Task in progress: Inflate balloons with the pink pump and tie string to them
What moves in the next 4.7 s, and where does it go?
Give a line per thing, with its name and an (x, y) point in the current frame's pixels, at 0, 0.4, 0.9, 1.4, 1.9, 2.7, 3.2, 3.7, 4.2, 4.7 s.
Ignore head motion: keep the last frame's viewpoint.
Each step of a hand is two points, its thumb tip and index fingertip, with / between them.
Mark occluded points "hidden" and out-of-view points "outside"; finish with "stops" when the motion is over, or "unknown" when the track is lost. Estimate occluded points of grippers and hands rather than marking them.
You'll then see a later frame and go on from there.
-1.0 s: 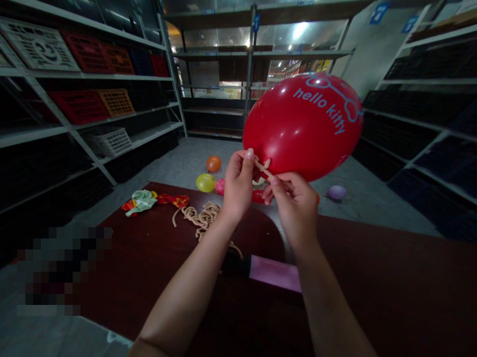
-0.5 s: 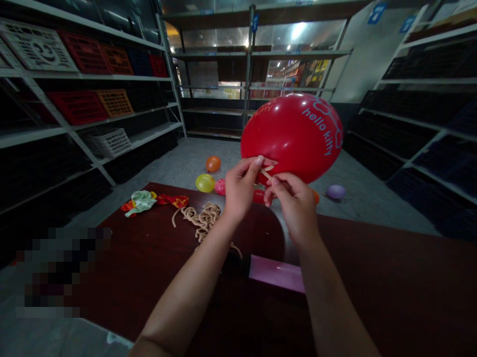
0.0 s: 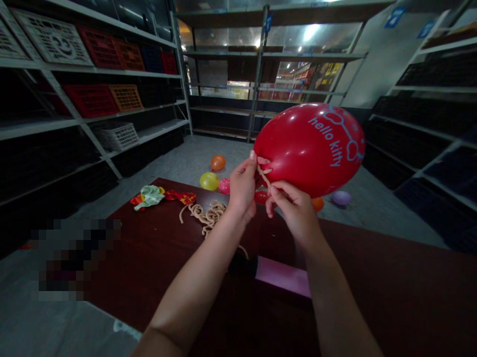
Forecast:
red Hello Kitty balloon: (309, 150) (303, 135) (278, 127) (271, 76) (236, 191) stops
short beige string: (264, 176) (277, 173) (296, 184) hidden hidden hidden hidden hidden hidden hidden
pink hand pump: (270, 272) (270, 272) (270, 272) (265, 268) (267, 269) (261, 269) (269, 271) (262, 328) (254, 353) (246, 354)
red balloon with yellow print: (186, 198) (186, 198) (186, 198) (186, 198) (186, 198) (189, 196) (184, 227) (183, 252) (159, 255) (161, 266)
left hand: (253, 150)/(266, 164) (268, 152)/(278, 165) (301, 179)/(305, 184) (235, 197)/(231, 180) (167, 245)/(173, 234) (185, 194)/(186, 195) (174, 215)/(188, 229) (184, 248)/(196, 232) (179, 263)/(181, 230) (187, 273)/(189, 240)
right hand: (269, 187)/(267, 197) (283, 181)/(279, 188) (289, 260)/(284, 242) (274, 281)/(274, 254) (276, 285)/(282, 261) (267, 280)/(273, 260) (275, 287)/(281, 262) (272, 356)/(271, 317) outside/(265, 334) outside/(259, 337)

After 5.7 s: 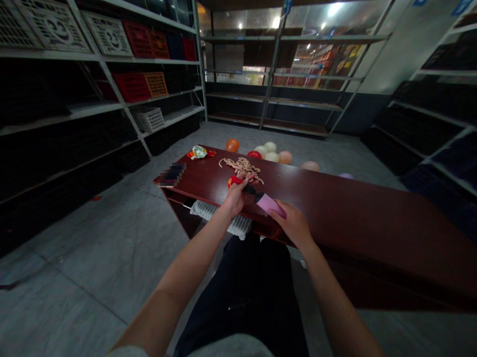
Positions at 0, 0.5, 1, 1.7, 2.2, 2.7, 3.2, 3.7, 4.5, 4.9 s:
pink hand pump: (266, 203) (260, 201) (258, 197) (276, 190) (281, 188) (269, 192) (278, 186) (290, 184) (266, 193) (275, 185)
red balloon with yellow print: (233, 181) (225, 182) (218, 174) (212, 143) (241, 154) (228, 143) (213, 131) (262, 138) (191, 148) (206, 127)
left hand: (250, 179)/(247, 172) (238, 169)/(244, 173) (237, 165)/(236, 166) (229, 136)/(234, 152) (260, 153)/(264, 166) unknown
right hand: (270, 210)/(270, 201) (264, 208)/(266, 199) (265, 208)/(272, 201) (280, 198)/(286, 193) (282, 196)/(290, 192) (274, 202)/(281, 195) (280, 196)/(288, 191) (289, 191)/(296, 188) (272, 201)/(277, 195) (278, 194)/(286, 190)

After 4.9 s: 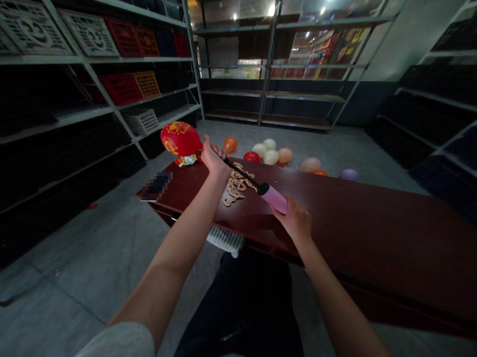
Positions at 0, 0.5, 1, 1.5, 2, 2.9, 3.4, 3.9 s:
pink hand pump: (271, 195) (279, 195) (263, 201) (272, 196) (280, 193) (270, 196) (275, 193) (259, 203)
red balloon with yellow print: (181, 139) (231, 152) (207, 146) (179, 139) (236, 144) (179, 132) (230, 147) hidden
left hand: (201, 132)/(212, 152) (251, 153)/(257, 169) unknown
right hand: (274, 205)/(283, 200) (279, 203)/(289, 201) (268, 211)/(277, 207) (272, 206)/(281, 203) (277, 202)/(287, 201) (272, 207)/(281, 203) (277, 203)/(287, 203) (266, 211)/(275, 207)

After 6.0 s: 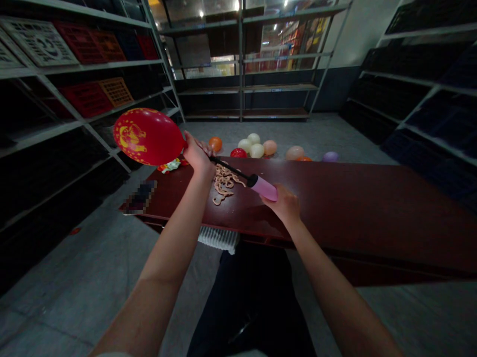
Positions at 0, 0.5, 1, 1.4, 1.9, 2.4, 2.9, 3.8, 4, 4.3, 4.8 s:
pink hand pump: (260, 185) (264, 183) (249, 194) (255, 188) (267, 182) (248, 194) (252, 189) (254, 185) (249, 191) (247, 193) (262, 183)
red balloon with yellow print: (148, 137) (207, 147) (172, 170) (135, 134) (215, 128) (173, 132) (121, 136) (194, 140) (170, 163) (125, 169) (172, 92)
left hand: (184, 129)/(195, 146) (235, 148)/(243, 164) (200, 163)/(204, 175) (173, 133)/(186, 151) (240, 134)/(248, 156) unknown
right hand: (262, 195)/(271, 191) (266, 192)/(275, 189) (256, 201)/(265, 197) (258, 197)/(267, 193) (264, 190)/(275, 186) (252, 202)/(263, 194) (254, 198)/(263, 191) (256, 194)/(266, 190) (253, 200)/(262, 193) (252, 202)/(260, 195) (259, 192)/(269, 188)

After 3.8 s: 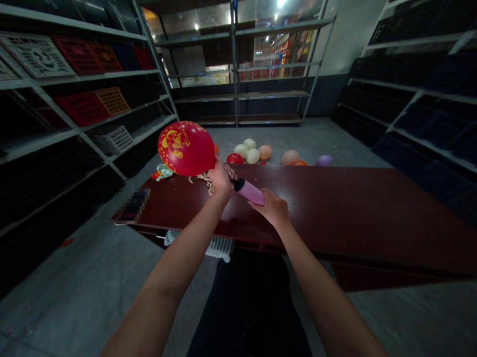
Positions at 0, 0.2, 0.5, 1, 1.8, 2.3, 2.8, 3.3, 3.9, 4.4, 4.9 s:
pink hand pump: (248, 190) (243, 197) (241, 199) (256, 189) (242, 198) (248, 192) (261, 185) (243, 197) (245, 196) (253, 188) (238, 200)
red balloon with yellow print: (186, 149) (162, 172) (115, 179) (161, 104) (159, 180) (93, 133) (206, 124) (167, 165) (80, 162) (190, 132) (162, 181)
left hand: (216, 152)/(222, 169) (193, 161)/(200, 178) (156, 160)/(166, 177) (205, 117)/(215, 141) (190, 169)/(195, 184) (156, 137)/(175, 159) (240, 135)/(244, 156) (201, 162)/(206, 178) (145, 150)/(165, 169) (227, 139)/(236, 162) (199, 176)/(198, 185)
right hand: (250, 200)/(260, 195) (248, 206)/(256, 199) (247, 208)/(254, 200) (253, 197)/(263, 193) (247, 207)/(255, 199) (249, 201)/(257, 194) (255, 193)/(264, 191) (247, 206)/(255, 200) (246, 205)/(254, 196) (252, 197)/(260, 193) (243, 208)/(251, 201)

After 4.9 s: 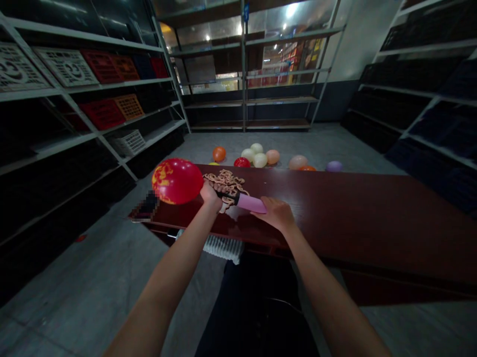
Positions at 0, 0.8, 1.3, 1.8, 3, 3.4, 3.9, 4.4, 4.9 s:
pink hand pump: (247, 202) (257, 194) (260, 191) (245, 204) (250, 196) (246, 201) (255, 195) (259, 191) (247, 202)
red balloon with yellow print: (177, 181) (138, 108) (206, 135) (156, 181) (191, 159) (153, 180) (113, 126) (199, 147) (168, 185)
left hand: (211, 178)/(211, 186) (198, 134)/(210, 152) (240, 148)/(241, 165) (192, 181)/(192, 189) (222, 167)/(224, 178) (188, 175)/(190, 185) (178, 137)/(191, 159) (237, 150)/(240, 168) (199, 177)/(199, 186)
right hand: (253, 211)/(261, 205) (257, 204)/(265, 199) (260, 201)/(268, 198) (253, 212)/(259, 204) (255, 205)/(263, 200) (253, 210)/(259, 201) (262, 206)/(263, 197) (264, 203)/(268, 196) (261, 208)/(261, 204)

